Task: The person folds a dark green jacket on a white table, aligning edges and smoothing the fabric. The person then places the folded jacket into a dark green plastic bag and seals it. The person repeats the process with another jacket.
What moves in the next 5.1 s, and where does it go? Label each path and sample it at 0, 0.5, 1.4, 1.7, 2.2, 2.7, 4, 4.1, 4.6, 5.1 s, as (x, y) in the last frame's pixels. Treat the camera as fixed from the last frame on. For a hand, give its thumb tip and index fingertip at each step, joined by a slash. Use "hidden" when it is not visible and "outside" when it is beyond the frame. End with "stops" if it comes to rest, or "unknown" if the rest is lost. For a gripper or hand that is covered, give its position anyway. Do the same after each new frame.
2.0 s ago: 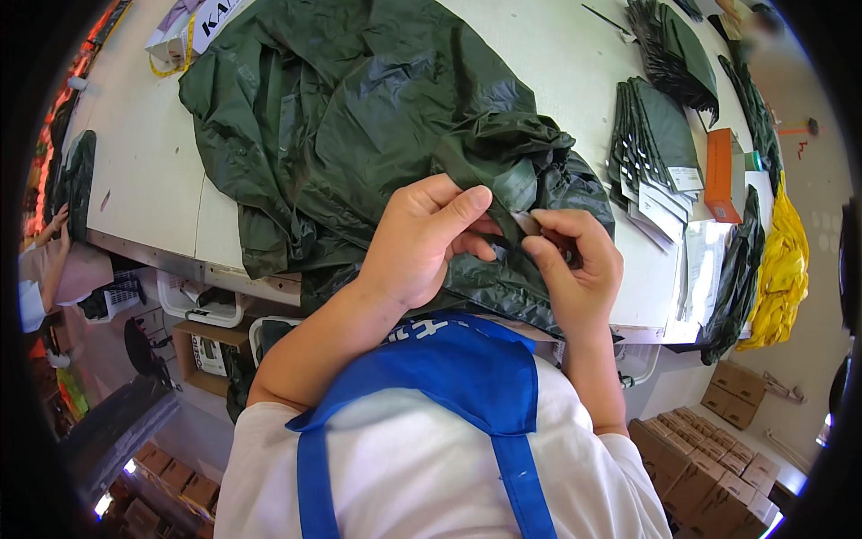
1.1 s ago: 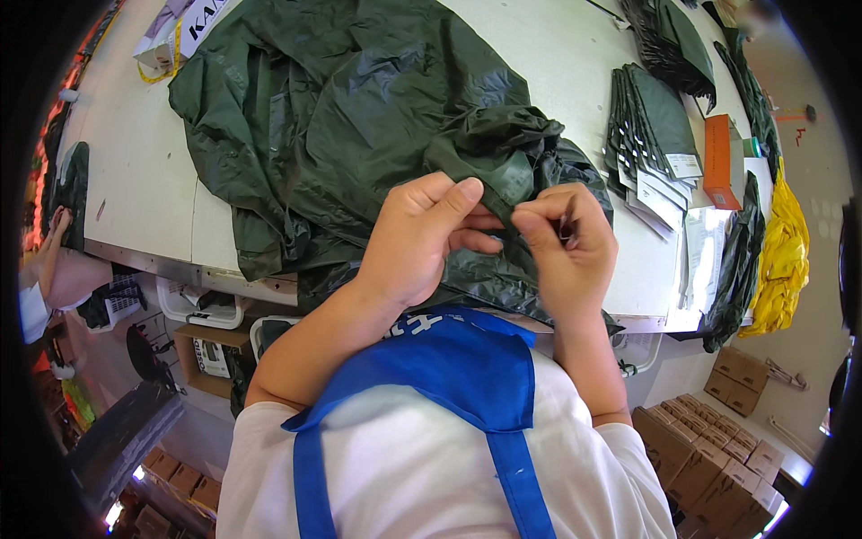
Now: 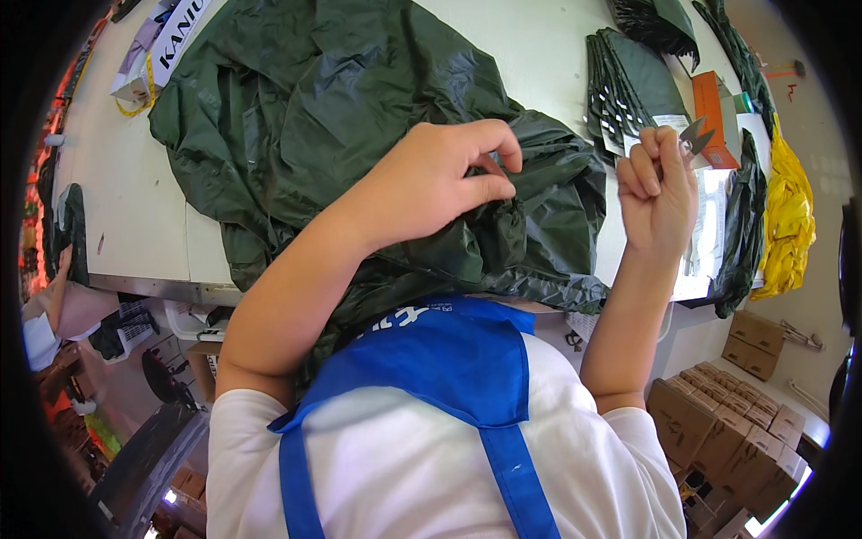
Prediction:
dark green jacket: (357, 128) (339, 145) (313, 147) (309, 149) (306, 151) (301, 154) (349, 149) stops
small metal thread snips: (691, 143) (549, 187) (529, 162) (499, 158) (495, 148) (504, 174) (538, 209) (550, 205) (557, 198) (517, 195)
left hand: (505, 182)/(506, 168) (486, 148)/(488, 142) (470, 138)/(468, 125) (477, 141)/(475, 128) (464, 129)/(462, 117) (450, 116)/(451, 107) (476, 178)/(476, 190) (476, 182)/(476, 191) (441, 166)/(455, 173) (447, 171)/(454, 179)
right hand: (664, 132)/(651, 141) (504, 189)/(515, 161) (519, 178)/(532, 151) (509, 175)/(516, 149) (503, 162)/(510, 142) (478, 188)/(490, 146) (505, 190)/(513, 173) (511, 184)/(517, 180) (537, 208)/(553, 181) (511, 206)/(528, 177)

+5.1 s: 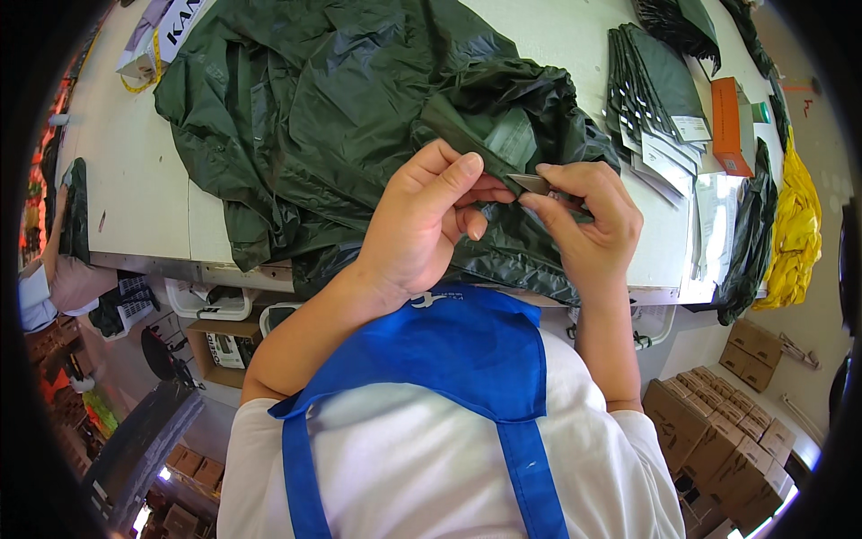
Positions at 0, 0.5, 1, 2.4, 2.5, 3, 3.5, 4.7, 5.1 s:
dark green jacket: (361, 128) (369, 123) (351, 90) (413, 149) (399, 147) (366, 155) (342, 173) (295, 165) (291, 175)
small metal thread snips: (539, 186) (558, 172) hidden hidden hidden hidden hidden (351, 157) (360, 168)
left hand: (467, 156)/(475, 165) (467, 177)/(491, 143) (426, 165)/(434, 141) (381, 257)/(375, 205) (396, 270)/(392, 218) (307, 165)/(321, 165) (289, 138)/(279, 138) (349, 206)/(333, 191) (364, 211)/(364, 210)
right hand: (532, 198)/(552, 169) (527, 197)/(515, 170) (498, 220)/(536, 220) (669, 208)/(681, 196) (640, 191)/(656, 175) (527, 224)/(518, 197) (445, 208)/(449, 181) (359, 186)/(349, 171) (355, 193)/(339, 178)

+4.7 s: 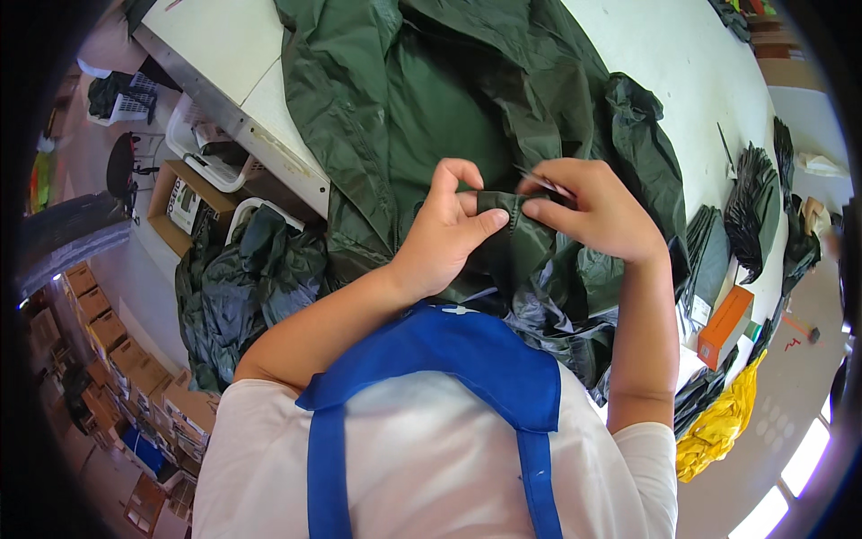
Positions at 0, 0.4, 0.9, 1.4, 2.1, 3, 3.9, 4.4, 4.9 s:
dark green jacket: (485, 135) (469, 138) (460, 135) (479, 123) (519, 104) (518, 187) (539, 196) (529, 220) (514, 202)
small metal thread snips: (545, 183) (547, 199) (539, 186) (568, 149) (560, 151) hidden hidden hidden (669, 400)
left hand: (505, 215)/(493, 186) (511, 229)/(506, 224) (353, 115)/(343, 106) (402, 98)/(395, 96) (484, 193)/(484, 185) (432, 89)/(389, 103) outside (342, 37)/(350, 42) (332, 11)/(344, 17)
right hand: (533, 211)/(530, 189) (524, 213)/(518, 186) (512, 202)/(521, 198) (523, 164)/(523, 166) (520, 162)/(526, 167) (647, 344)/(646, 346) (616, 356)/(625, 349) (605, 321)/(637, 341) (654, 393)/(666, 391)

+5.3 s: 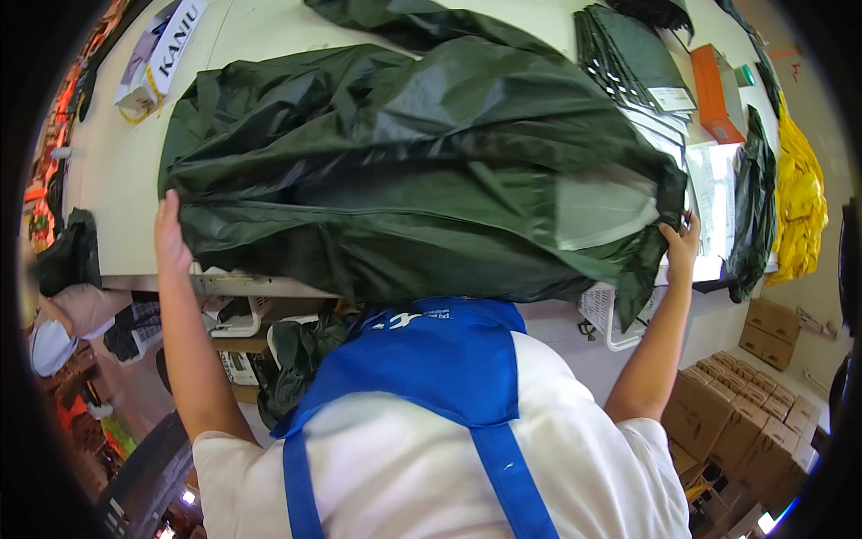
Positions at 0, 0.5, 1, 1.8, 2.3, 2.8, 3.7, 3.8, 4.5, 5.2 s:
dark green jacket: (411, 168) (365, 183) (319, 182) (375, 169) (430, 175) (425, 172) (430, 184) stops
small metal thread snips: (686, 222) (546, 234) (514, 222) (442, 199) (517, 226) (565, 246) (565, 257) (564, 257) (540, 276) (546, 268)
left hand: (173, 192)/(187, 182) (200, 176)/(215, 167) (208, 179)/(219, 175) (172, 129)/(180, 128) (156, 157)/(160, 159) (408, 231)/(426, 205) (442, 260)/(465, 233) (441, 261)/(465, 233) unknown
right hand: (659, 226)/(675, 209) (546, 242)/(542, 229) (389, 219)/(367, 208) (445, 207)/(452, 204) (604, 250)/(610, 257) (555, 252)/(560, 248) (553, 261)/(561, 260) (551, 262)/(559, 261) (548, 280)/(551, 274) (545, 276)/(551, 272)

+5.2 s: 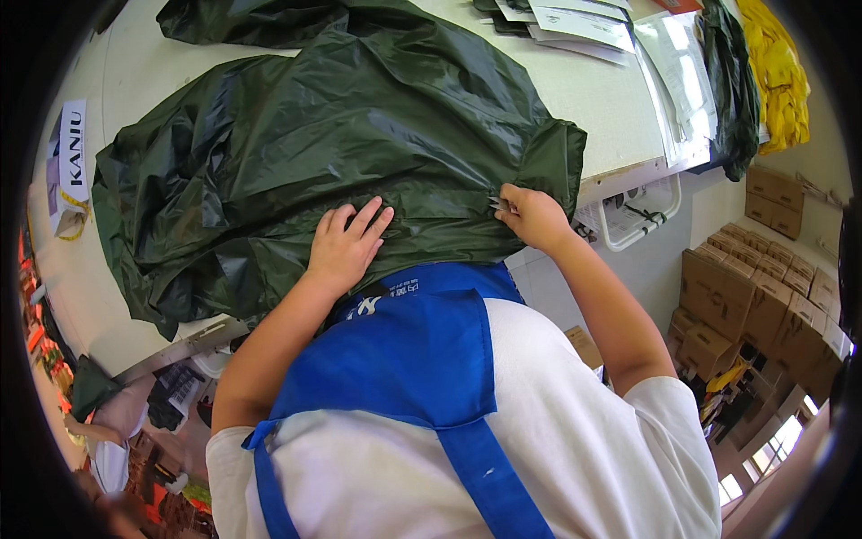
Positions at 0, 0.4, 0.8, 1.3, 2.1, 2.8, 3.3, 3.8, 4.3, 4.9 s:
dark green jacket: (343, 164) (347, 155) (358, 137) (385, 128) (362, 148) (361, 155) (344, 168) (302, 198) (280, 216) (261, 224)
small metal thread snips: (501, 205) (586, 162) (590, 176) (627, 146) (538, 184) (541, 189) (560, 159) (350, 216) (360, 204) (366, 193)
left hand: (377, 242)/(390, 211) (398, 238)/(409, 205) (531, 178)/(569, 143) (571, 160)/(575, 158) (497, 191)/(506, 180) (495, 220)/(508, 200) (324, 247)/(332, 226) (309, 282)/(301, 262) (279, 285)/(269, 261) (247, 291)/(239, 274)
right hand: (503, 214)/(509, 207) (581, 162)/(589, 154) (564, 163)/(581, 157) (606, 146)/(610, 149) (528, 190)/(529, 190) (519, 192)/(522, 192) (544, 165)/(561, 153) (351, 223)/(352, 214) (361, 222)/(366, 209) (366, 216)/(377, 198)

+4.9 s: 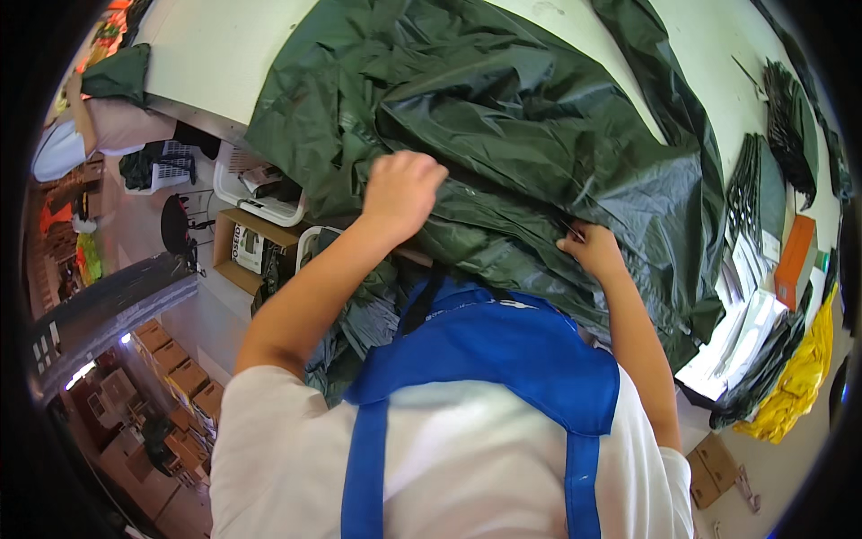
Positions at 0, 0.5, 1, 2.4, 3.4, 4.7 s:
dark green jacket: (498, 162) (471, 146) (434, 158) (409, 102) (418, 114) (506, 156)
small metal thread snips: (575, 232) (522, 229) (405, 106) (441, 163) (498, 161) hidden
left hand: (427, 186)/(442, 169) (380, 166)/(381, 156) (354, 174)/(366, 170) (382, 150)/(364, 123) (410, 144)/(390, 128) (322, 102)/(310, 66)
right hand: (562, 245)/(574, 241) (519, 238)/(520, 230) (409, 115)/(393, 106) (451, 177)/(417, 154) (495, 172)/(458, 150) (681, 347)/(677, 370)

